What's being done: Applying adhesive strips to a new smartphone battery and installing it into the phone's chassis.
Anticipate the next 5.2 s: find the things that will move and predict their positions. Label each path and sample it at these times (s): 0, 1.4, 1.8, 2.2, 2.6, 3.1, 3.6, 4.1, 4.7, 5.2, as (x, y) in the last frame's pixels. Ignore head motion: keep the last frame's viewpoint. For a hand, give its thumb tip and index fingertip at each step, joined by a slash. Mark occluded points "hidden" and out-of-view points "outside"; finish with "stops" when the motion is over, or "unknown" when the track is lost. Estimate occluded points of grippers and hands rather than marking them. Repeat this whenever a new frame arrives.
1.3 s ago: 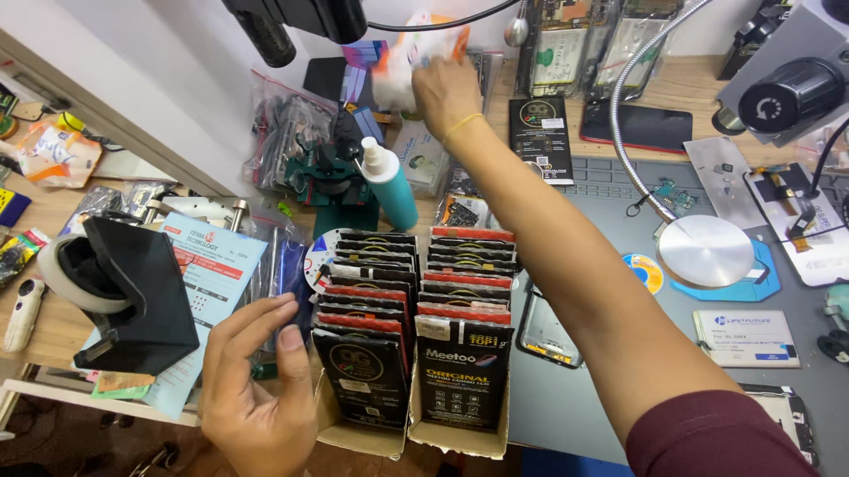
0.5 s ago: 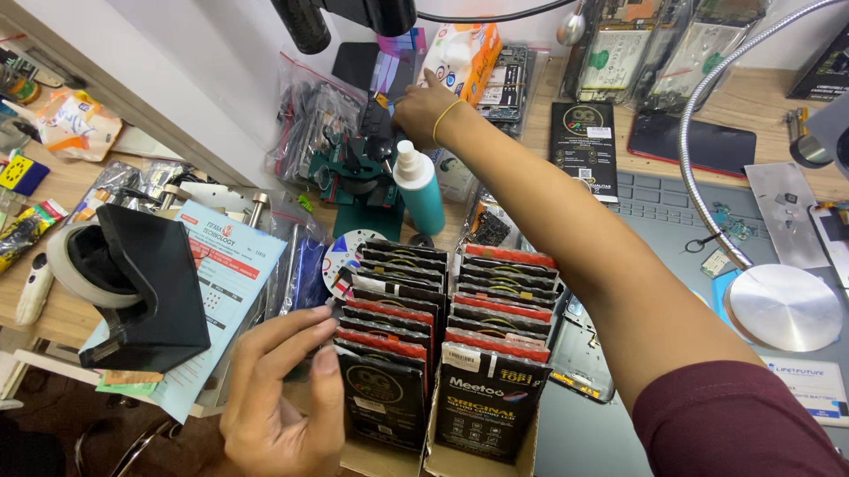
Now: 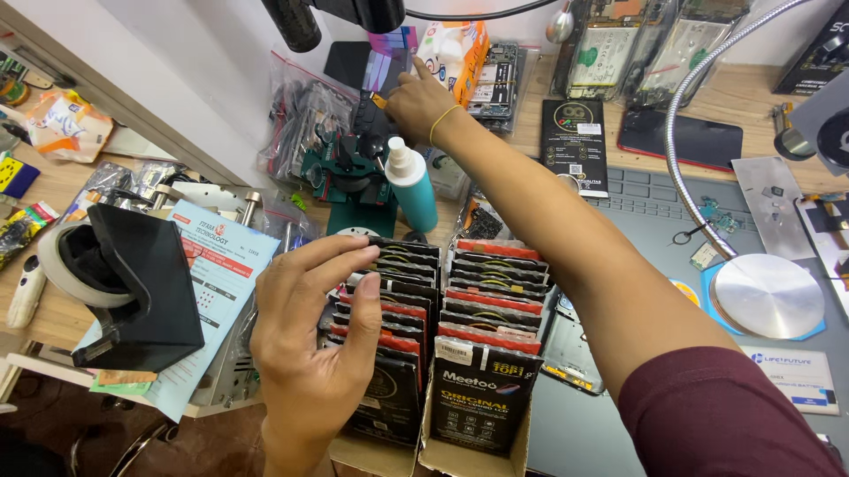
pink adhesive strip: (390, 56) outside outside outside outside outside (792, 413) (839, 411) (831, 426) (830, 432)
left hand: (370, 277)/(372, 255) outside outside (767, 449)/(754, 419) (759, 418)/(756, 398) (693, 366)/(691, 358) (679, 346)/(672, 330) (695, 316)/(689, 306) (701, 333)/(698, 321) (696, 335)/(695, 326)
right hand: (397, 128)/(401, 123) outside outside outside outside outside outside (803, 391)/(811, 381) (779, 399)/(787, 390) (778, 400)/(781, 390)

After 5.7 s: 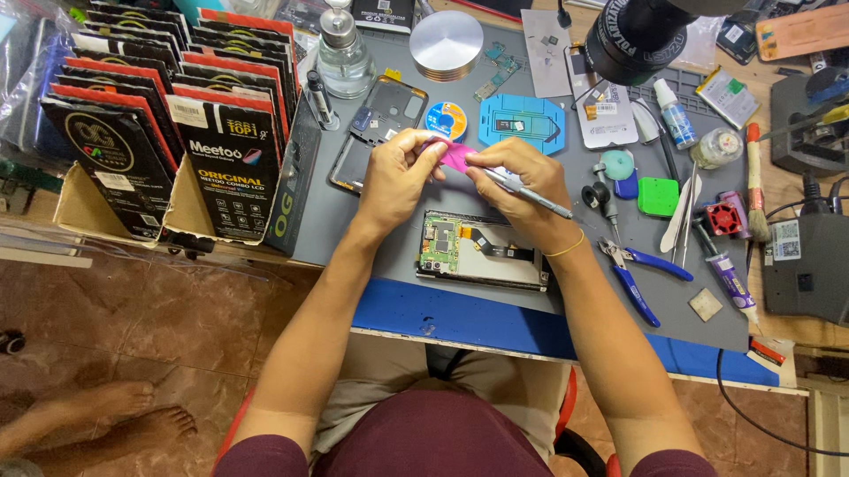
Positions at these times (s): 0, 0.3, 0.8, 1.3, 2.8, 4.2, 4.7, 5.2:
pink adhesive strip: (455, 156) (454, 158) (453, 161) (452, 162) (421, 234) (423, 213) (430, 217) (477, 306)
silver precision knife: (525, 192) (526, 193) (526, 193) (523, 193) (610, 310) hidden hidden hidden
grey silicone work mat: (458, 199) (458, 199) (458, 199) (458, 199) (458, 199) hidden hidden (567, 226)
left hand: (442, 144)/(448, 140) (440, 144)/(446, 139) (440, 147)/(446, 143) (440, 148)/(448, 144) (391, 232)/(386, 216) (394, 212)/(386, 197) (407, 212)/(401, 192) (450, 298)/(450, 284)
right hand: (469, 170)/(467, 161) (469, 169)/(467, 162) (467, 171)/(466, 166) (469, 172)/(467, 168) (596, 269)/(600, 257) unknown

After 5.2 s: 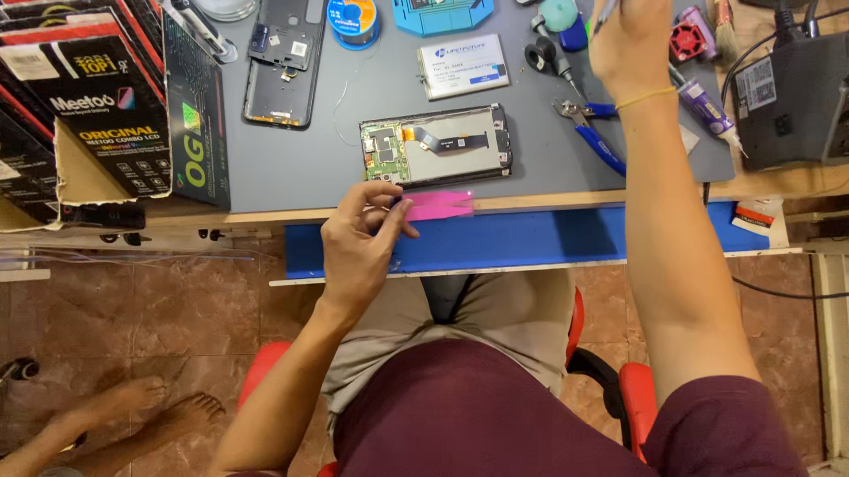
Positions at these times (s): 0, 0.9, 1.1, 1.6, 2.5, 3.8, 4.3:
left hand: (404, 205)/(400, 190) (400, 209)/(402, 206) stops

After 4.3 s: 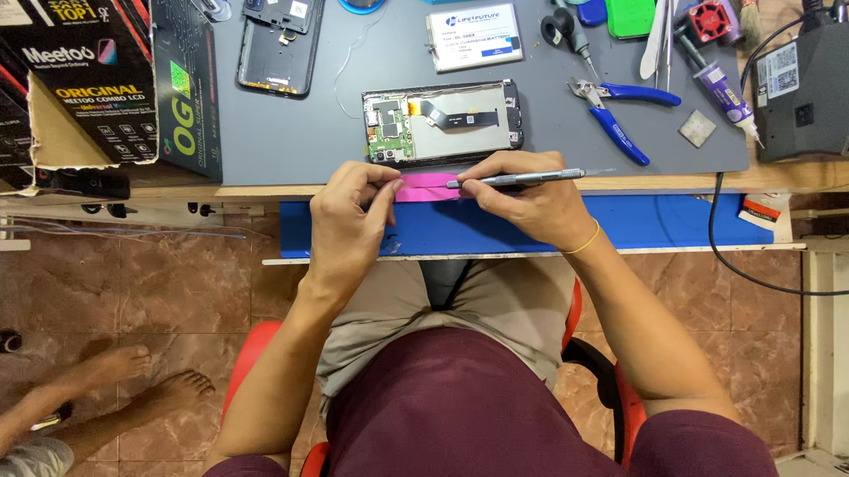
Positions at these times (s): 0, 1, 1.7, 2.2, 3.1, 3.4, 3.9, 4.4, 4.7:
pink adhesive strip: (426, 187) (421, 187) (411, 188) (386, 190) (397, 172) (404, 195) (418, 205) (414, 191) (413, 188)
silver precision knife: (517, 178) (518, 178) (518, 178) (517, 177) (474, 193) (483, 191) (483, 195) (517, 193) (517, 189)
left hand: (399, 183)/(401, 180) (388, 182)/(391, 176) (374, 182)/(376, 180) (347, 185)/(349, 182) (424, 209)/(405, 166) (385, 189)/(378, 178) (409, 202)/(410, 182) (397, 182)/(395, 177) (394, 178)/(395, 173)
right hand: (462, 183)/(460, 183) (461, 182)/(460, 182) (461, 183)/(459, 181) (462, 181)/(459, 180) (414, 192)/(423, 152) (434, 193)/(435, 166) (443, 188)/(436, 157) (471, 191)/(465, 186) (468, 189)/(463, 182)

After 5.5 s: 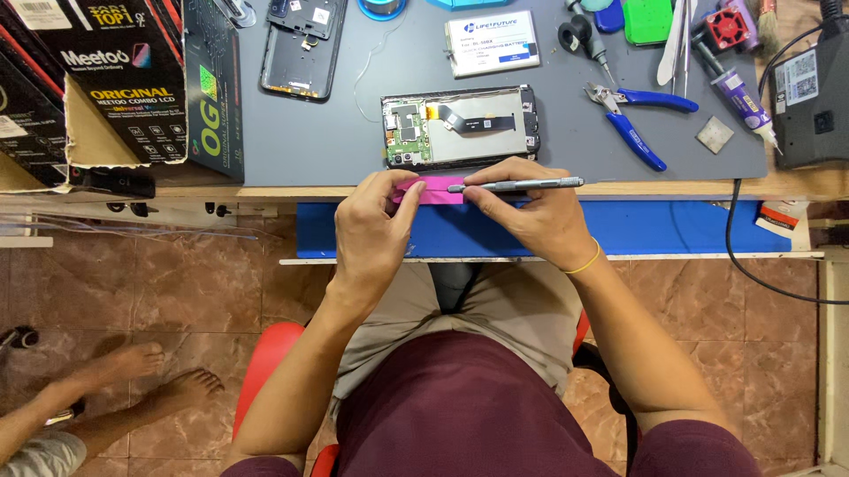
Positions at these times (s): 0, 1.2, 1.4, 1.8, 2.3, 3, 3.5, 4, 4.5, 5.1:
pink adhesive strip: (432, 191) (427, 191) (423, 191) (420, 191) (408, 192) (367, 166) (331, 97) (457, 174) (507, 188) (531, 143)
pink adhesive strip: hidden hidden hidden hidden hidden (377, 198) (355, 124) stops
silver precision knife: (517, 184) (524, 184) (525, 184) (525, 183) (525, 182) (636, 143) (674, 81) (669, 101) stops
left hand: (420, 183)/(419, 177) (407, 185)/(407, 186) (401, 186)/(402, 186) (398, 185)/(399, 186) (385, 182)/(387, 183) (340, 167)/(338, 161) (313, 97)/(307, 100) (443, 171)/(429, 179) (500, 220)/(498, 218) (539, 104)/(536, 92)
right hand: (467, 188)/(469, 184) (473, 187)/(475, 185) (473, 187)/(475, 184) (473, 188)/(475, 185) (473, 189)/(475, 184) (573, 137)/(555, 151) (679, 109)/(693, 101) (508, 196)/(511, 157) (537, 168)/(508, 176) (556, 150)/(552, 143)

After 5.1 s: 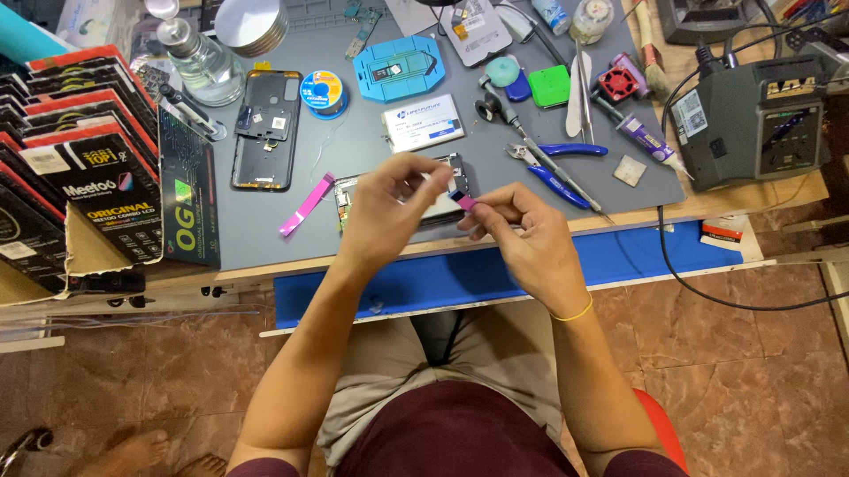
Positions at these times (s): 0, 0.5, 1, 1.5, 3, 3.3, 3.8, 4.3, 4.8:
pink adhesive strip: (464, 201) (513, 175) (535, 197) (535, 197) (535, 197) (535, 197) (535, 197) (531, 192) (531, 189)
smartphone battery: (423, 123) (435, 124) (455, 118) (475, 193) (422, 191) (416, 201) (387, 191) (399, 199) (397, 204)
left hand: (448, 174)/(447, 164) (433, 154)/(414, 111) (434, 125)/(464, 94) (428, 202)/(428, 183) (436, 216)/(396, 147) (441, 225)/(389, 146) (365, 183)/(404, 144) (382, 202)/(421, 159) (386, 194)/(426, 178)
right hand: (472, 208)/(470, 202) (538, 171)/(527, 168) (517, 180)/(532, 133) (504, 190)/(510, 157) (474, 168)/(469, 173) (505, 156)/(495, 160) (533, 240)/(530, 240) (541, 208)/(543, 187) (527, 204)/(540, 195)

